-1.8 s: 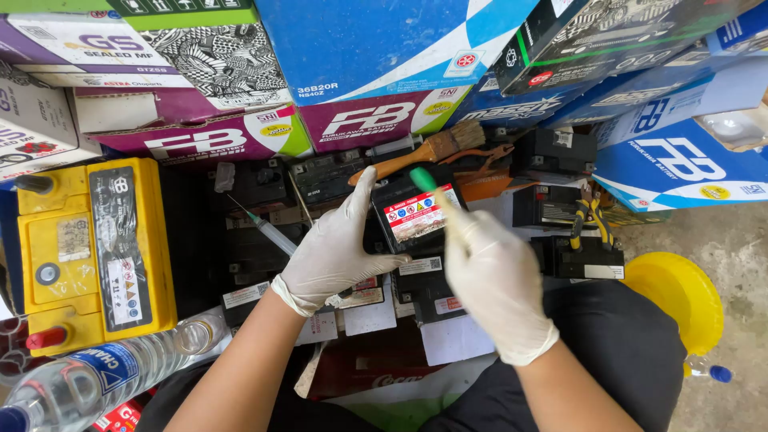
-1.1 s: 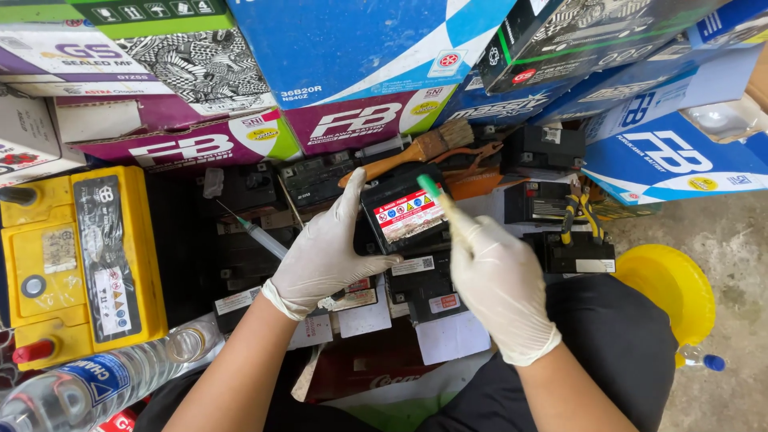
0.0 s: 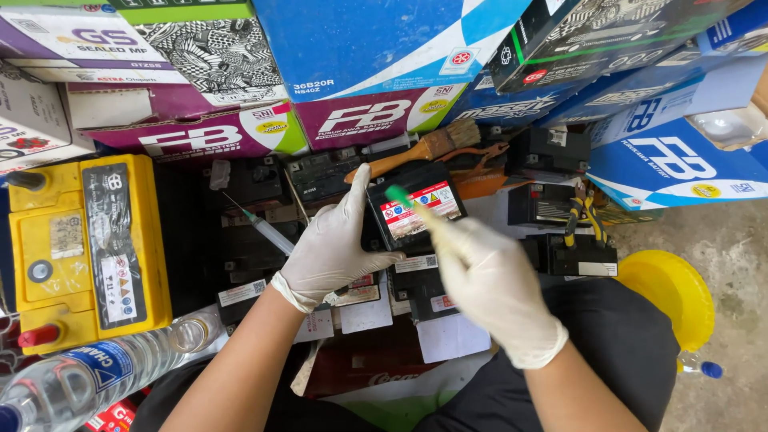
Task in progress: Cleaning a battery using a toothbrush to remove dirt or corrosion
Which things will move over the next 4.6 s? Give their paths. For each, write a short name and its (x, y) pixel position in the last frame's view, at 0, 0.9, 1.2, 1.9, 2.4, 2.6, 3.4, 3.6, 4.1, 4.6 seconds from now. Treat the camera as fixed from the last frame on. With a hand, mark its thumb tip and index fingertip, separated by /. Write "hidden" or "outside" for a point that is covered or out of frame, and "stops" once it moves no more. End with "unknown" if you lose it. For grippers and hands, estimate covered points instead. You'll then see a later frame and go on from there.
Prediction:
green toothbrush: (422, 211) (444, 221) (423, 254) (499, 231) (514, 215) (507, 191) (467, 193) (463, 197) (450, 159) (450, 171)
small black battery with ribbed side and red warning label: (415, 205) (414, 204) (416, 204) (414, 205) (414, 206) (417, 204) (389, 207) (398, 207) (416, 201) (417, 199)
left hand: (398, 264)/(362, 164) (398, 259)/(363, 165) (401, 258)/(364, 166) (399, 258)/(364, 166) (401, 262)/(364, 166) (400, 256)/(378, 181) (410, 251)/(379, 157) (413, 248)/(384, 151) (433, 243)/(377, 144) (427, 241)/(375, 141)
right hand: (441, 243)/(415, 216) (464, 253)/(441, 215) (442, 276)/(413, 243) (523, 255)/(497, 226) (533, 240)/(509, 209) (519, 215)/(507, 176) (483, 221)/(473, 187) (476, 223)/(465, 191) (473, 173)/(444, 147) (474, 181)/(446, 158)

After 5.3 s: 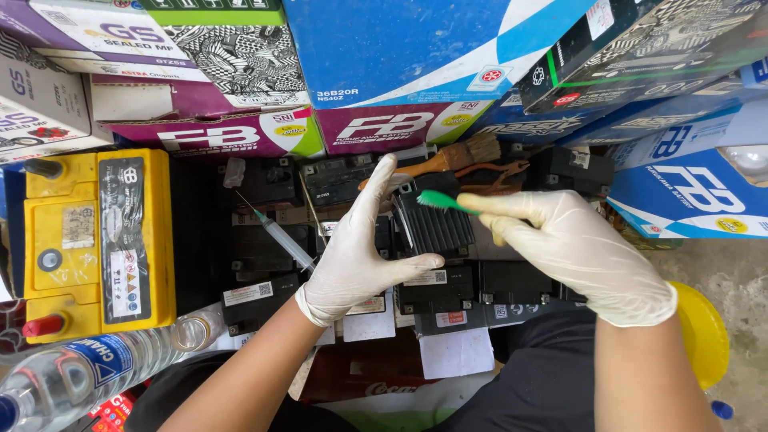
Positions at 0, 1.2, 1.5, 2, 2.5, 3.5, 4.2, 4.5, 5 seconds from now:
green toothbrush: (466, 208) (450, 233) (443, 212) (450, 224) (462, 235) (485, 234) (477, 205) (487, 218) (489, 210)
left hand: (438, 261)/(390, 158) (438, 266)/(392, 158) (437, 265)/(391, 158) (435, 279)/(399, 167) (433, 268)/(409, 176) stops
right hand: (491, 222)/(461, 198) (480, 248)/(442, 228) (465, 230)/(438, 203) (486, 241)/(442, 220) (497, 250)/(450, 224) (525, 240)/(478, 227) (512, 214)/(469, 197) (521, 224)/(480, 208) (522, 216)/(481, 203)

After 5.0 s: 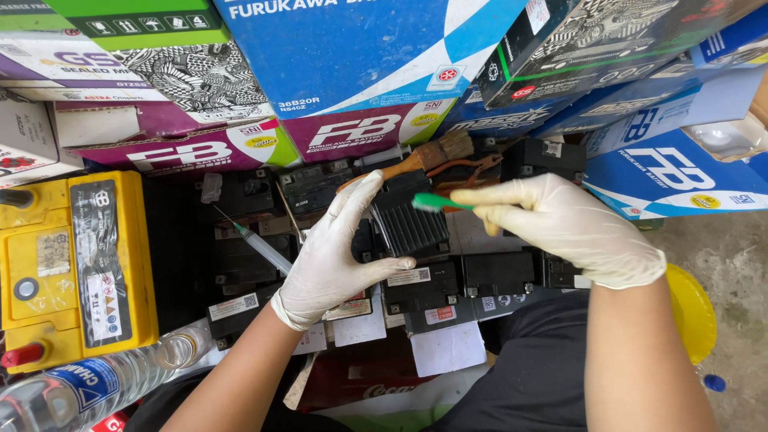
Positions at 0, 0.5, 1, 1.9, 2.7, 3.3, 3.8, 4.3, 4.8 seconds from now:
green toothbrush: (458, 205) (461, 206) (462, 215) (418, 189) (437, 176) (438, 180) (439, 199) (452, 217) (462, 238)
left hand: (409, 265)/(379, 178) (410, 264)/(380, 176) (409, 266)/(379, 177) (408, 265)/(374, 176) (407, 264)/(352, 162) stops
right hand: (490, 208)/(450, 199) (494, 208)/(453, 202) (492, 219)/(454, 208) (437, 207)/(413, 181) (461, 195)/(433, 166) (462, 198)/(436, 171) (460, 216)/(436, 191) (483, 225)/(443, 211) (498, 246)/(454, 232)

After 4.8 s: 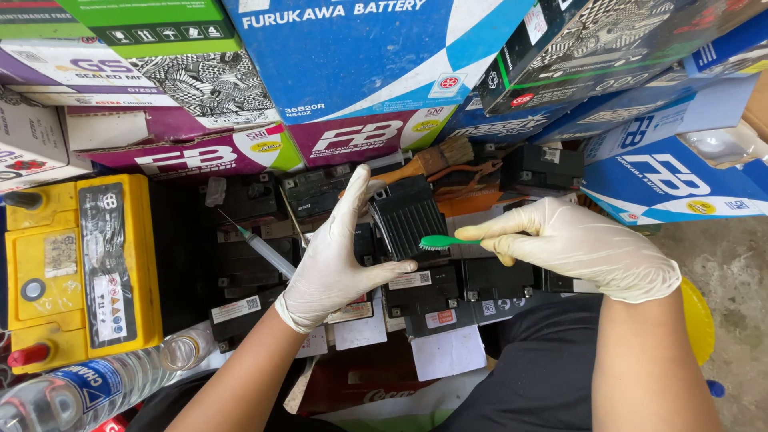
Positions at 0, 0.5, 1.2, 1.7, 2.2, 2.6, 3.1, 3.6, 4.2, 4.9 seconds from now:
green toothbrush: (464, 241) (457, 234) (453, 240) (448, 249) (434, 217) (430, 209) (444, 213) (455, 202) (471, 229) (457, 200)
right hand: (499, 250)/(456, 236) (485, 241)/(449, 228) (483, 248)/(444, 235) (478, 254)/(436, 243) (455, 227)/(425, 207) (455, 221)/(426, 201) (464, 227)/(438, 204) (478, 209)/(451, 192) (496, 238)/(465, 223) (475, 205)/(450, 195)

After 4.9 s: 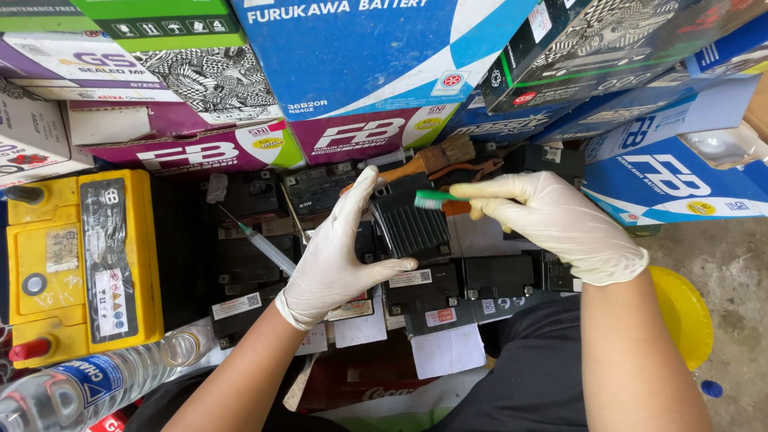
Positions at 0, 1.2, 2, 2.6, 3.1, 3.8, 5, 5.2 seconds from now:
green toothbrush: (458, 198) (453, 191) (454, 215) (436, 227) (441, 240) (436, 197) (441, 206) (449, 222)
right hand: (476, 203)/(451, 192) (473, 202)/(448, 182) (486, 217)/(447, 209) (461, 234)/(429, 219) (468, 246)/(431, 234) (454, 209)/(429, 188) (465, 219)/(436, 194) (480, 226)/(442, 218)

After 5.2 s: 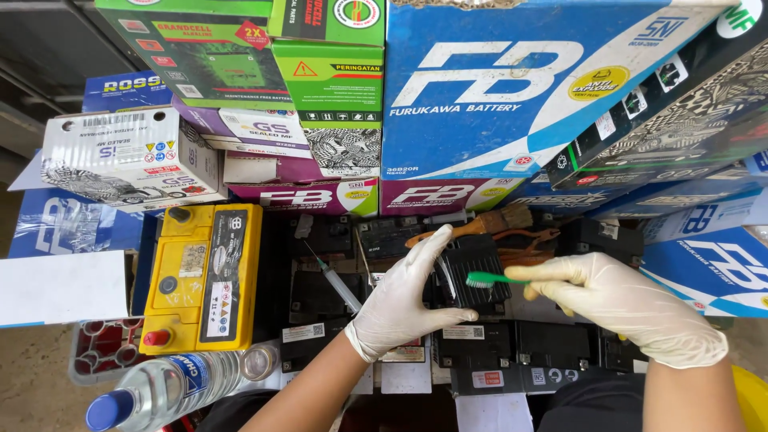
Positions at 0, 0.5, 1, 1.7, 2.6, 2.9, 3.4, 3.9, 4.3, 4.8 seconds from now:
green toothbrush: (510, 280) (506, 268) (507, 261) (512, 267) (521, 283) (515, 262) (523, 289) (520, 276) (529, 294) (532, 285)
right hand: (541, 287)/(503, 275) (527, 279)/(501, 263) (526, 273)/(501, 250) (532, 278)/(507, 257) (560, 291)/(514, 279) (540, 274)/(511, 257) (556, 296)/(517, 285) (552, 286)/(516, 271) (555, 300)/(525, 290) (561, 289)/(526, 280)

